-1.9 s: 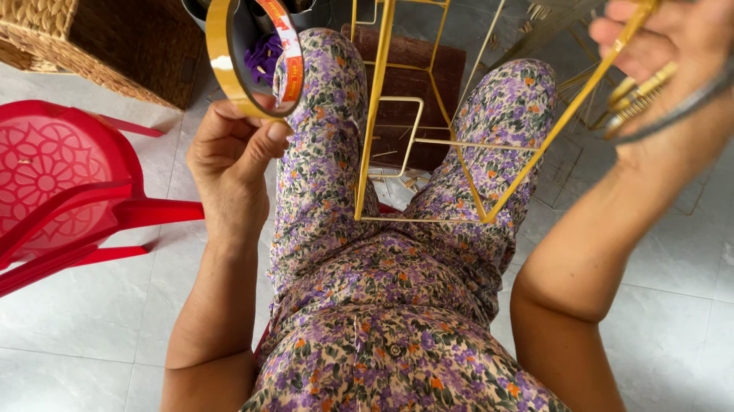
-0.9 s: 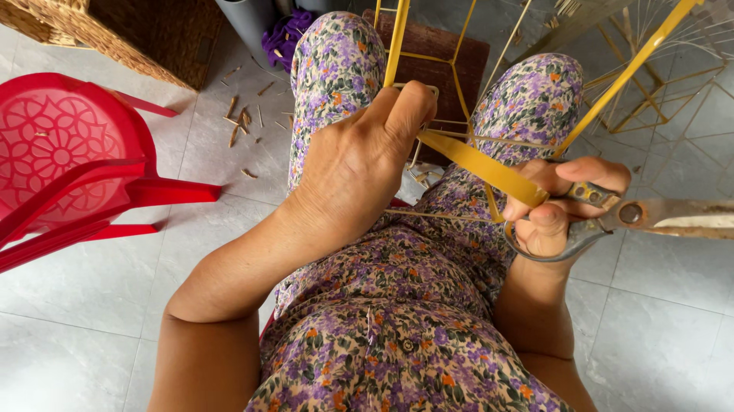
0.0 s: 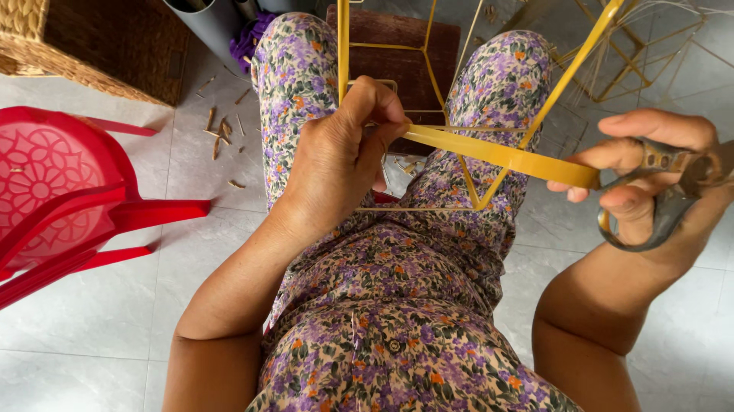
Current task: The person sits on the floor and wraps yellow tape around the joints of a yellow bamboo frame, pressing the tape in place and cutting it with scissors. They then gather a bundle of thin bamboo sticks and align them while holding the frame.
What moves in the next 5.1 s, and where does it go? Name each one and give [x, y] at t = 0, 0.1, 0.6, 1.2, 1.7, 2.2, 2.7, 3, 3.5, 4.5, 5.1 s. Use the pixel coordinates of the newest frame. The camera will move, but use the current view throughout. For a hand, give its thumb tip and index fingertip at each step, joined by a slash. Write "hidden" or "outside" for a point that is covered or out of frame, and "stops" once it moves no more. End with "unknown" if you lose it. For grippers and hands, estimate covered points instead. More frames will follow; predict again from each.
yellow tape roll: [548, 169] [566, 173] [573, 130] [529, 110] [525, 109] [526, 113] [532, 124] hidden hidden [584, 141] outside
metal scissors: [686, 183] [681, 192] [633, 154] [590, 138] [591, 135] [598, 137] [604, 153] [624, 158] [542, 223] [509, 206] [599, 172]
yellow box-shaped frame: [442, 97] [441, 98] [430, 98] [430, 99] [420, 98] [424, 95] [416, 91] [406, 90] [397, 87] [403, 82] [441, 95]
left hand: [397, 124]/[389, 120] [400, 125]/[388, 121] [381, 121]/[379, 115] [403, 149]/[425, 109] [440, 133]/[441, 127] [490, 138]/[506, 100] [506, 156]/[510, 104] [529, 149]/[531, 139] [543, 137]/[569, 111] [544, 125]/[582, 104] outside
right hand: [611, 191]/[636, 131] [609, 185]/[645, 129] [572, 142]/[621, 115] [535, 135]/[572, 112] [530, 134]/[564, 111] [534, 142]/[566, 115] [538, 148]/[579, 125] [558, 145]/[599, 132] [506, 259]/[510, 210] [482, 215]/[478, 200] [532, 153]/[559, 152]

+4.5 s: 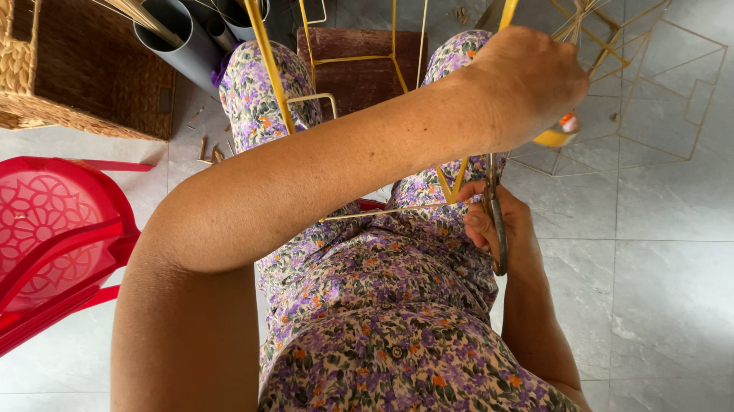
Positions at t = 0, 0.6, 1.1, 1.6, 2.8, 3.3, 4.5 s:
yellow tape roll: [556, 128] [392, 1] [90, 60] [244, 128] [412, 180] [441, 182] [516, 115]
metal scissors: [493, 200] [572, 157] [563, 55] [608, 21] [516, 194] [540, 199] [564, 140]
yellow box-shaped frame: [376, 92] [392, 101] [387, 90] [406, 70] [384, 77] [394, 76] [397, 81]
left hand: [515, 118]/[550, 92] outside [146, 127]/[137, 121] [239, 204]/[235, 182] [330, 153]/[313, 141] [341, 168]/[322, 152] [333, 168]/[325, 132]
right hand: [467, 211]/[464, 198] [506, 146]/[531, 142] [506, 58]/[524, 41] [564, 1]/outside [449, 215]/[464, 177] [491, 225]/[497, 164] [518, 142]/[558, 123]

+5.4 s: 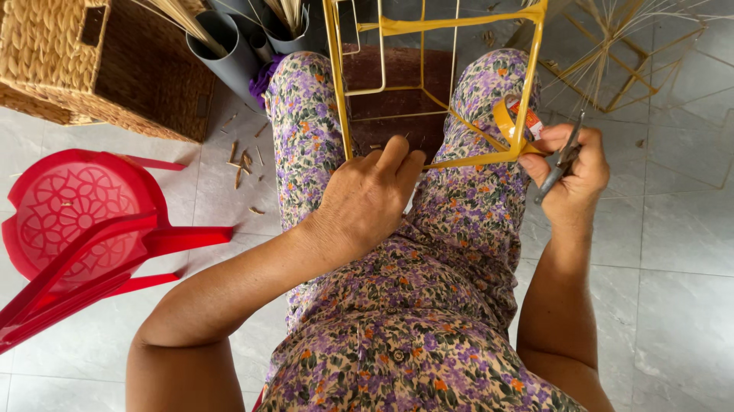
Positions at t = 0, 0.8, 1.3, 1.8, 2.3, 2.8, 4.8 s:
yellow tape roll: [518, 124] [516, 124] [531, 129] [552, 147] [575, 167] [571, 166] [245, 70]
metal scissors: [562, 158] [556, 164] [569, 168] [599, 159] [591, 224] [510, 231] hidden
yellow box-shaped frame: [434, 74] [428, 84] [422, 86] [409, 85] [400, 86] [402, 87] hidden
left hand: [405, 181]/[414, 159] [487, 169]/[483, 163] [517, 164]/[516, 140] [528, 184]/[547, 148] [558, 160]/[563, 136] [537, 155]/[560, 132] [279, 121]/[270, 106]
right hand: [521, 154]/[553, 141] [513, 161]/[545, 139] [523, 162]/[559, 142] [538, 160]/[579, 148] [550, 258]/[547, 220] [491, 255]/[481, 230] unknown

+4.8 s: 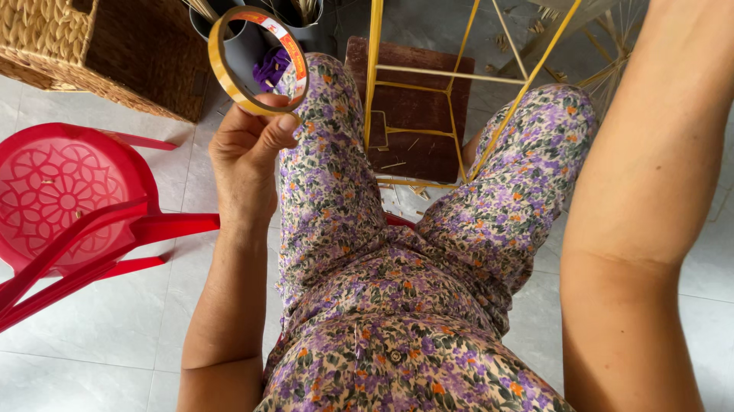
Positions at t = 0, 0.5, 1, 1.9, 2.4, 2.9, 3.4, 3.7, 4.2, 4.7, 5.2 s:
yellow tape roll: [258, 62] [304, 89] [342, 108] [466, 86] [471, 81] [585, 135] [578, 119] [555, 103] [540, 94] [531, 91] [533, 89]
metal scissors: hidden hidden [703, 19] [580, 100] [596, 71] [684, 152] [635, 142] [609, 122] [597, 121] [574, 121] [577, 115]
yellow box-shaped frame: hidden hidden [461, 62] [481, 49] [478, 61] [460, 81] [456, 81] [456, 78] [460, 75] [436, 91] [450, 78]
left hand: [290, 120]/[282, 103] [322, 146]/[318, 125] [350, 170]/[353, 146] [385, 40]/[383, 4] [400, 56]/[382, 39] [390, 58]/[373, 39] [383, 52]/[365, 33] [385, 51]/outside [430, 72]/[457, 33] [489, 93]/[521, 38] [501, 98]/[501, 91]

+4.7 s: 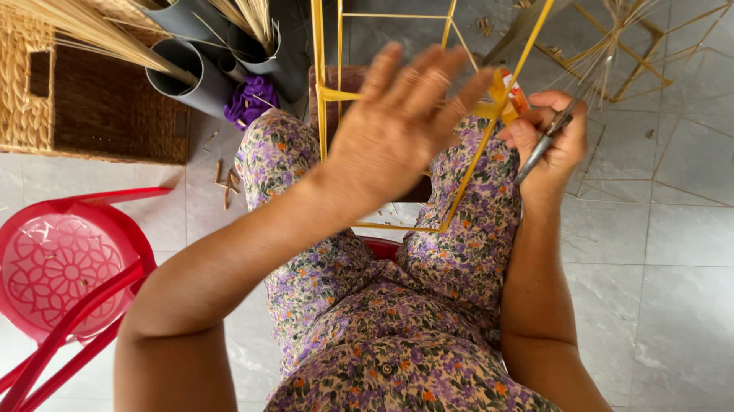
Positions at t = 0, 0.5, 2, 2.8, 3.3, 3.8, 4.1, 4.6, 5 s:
yellow tape roll: [508, 96] [510, 93] [363, 111] [633, 94] [627, 103] [645, 102] [636, 93] [599, 79] [583, 78]
metal scissors: [559, 124] [562, 115] [408, 89] [730, 137] [719, 145] [729, 150] [721, 123] [656, 45] [638, 46]
yellow box-shaped frame: [407, 109] [416, 99] [437, 107] [418, 127] [416, 129] [419, 131] [418, 128] [413, 127] [412, 123]
left hand: [448, 127]/[469, 72] [474, 112]/[471, 105] [315, 104]/[319, 102] [297, 116]/[293, 119] [298, 117]/[298, 117] [301, 116]/[302, 115] [303, 111]/[303, 110] [298, 107]/[297, 108] [293, 109]/[265, 100]
right hand: [515, 116]/[539, 102] [516, 115]/[538, 99] [381, 134]/[405, 75] [659, 119]/[689, 95] [651, 118]/[678, 109] [659, 111]/[690, 97] [668, 104]/[703, 83] [614, 91]/[655, 51] [589, 80]/[628, 54]

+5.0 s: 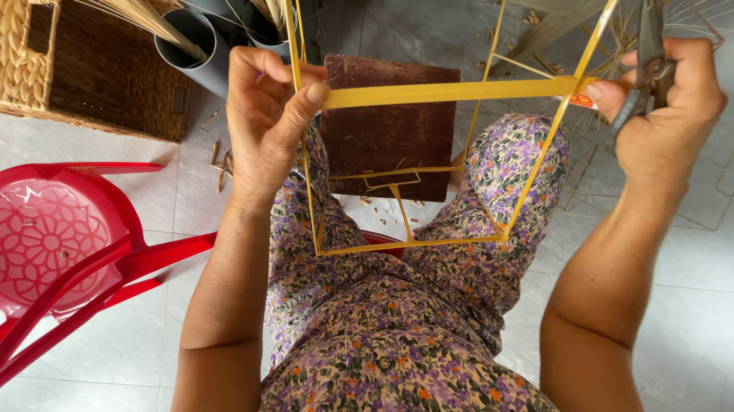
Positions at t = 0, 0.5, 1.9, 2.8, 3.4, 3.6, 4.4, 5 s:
yellow tape roll: [594, 94] [559, 94] [539, 76] [647, 148] [457, 149] [422, 154] [542, 122] [577, 96]
metal scissors: [649, 69] [619, 104] [612, 72] [700, 150] [602, 105] [547, 111] [626, 110] [654, 76]
yellow box-shaped frame: [430, 120] [424, 115] [405, 103] [462, 106] [415, 114] [399, 113] [396, 118] [399, 126]
left hand: [317, 92]/[289, 80] [333, 94]/[328, 79] [497, 56]/[503, 38] [595, 173]/[572, 143] [392, 154]/[390, 141] [360, 152]/[357, 145] [355, 151]/[353, 147] [348, 149]/[347, 147]
right hand: [600, 96]/[639, 75] [583, 81]/[616, 79] [556, 72]/[584, 66] outside/[717, 131] [522, 156]/[536, 107] [476, 170]/[487, 114] [541, 138]/[577, 99] [589, 104]/[620, 75]

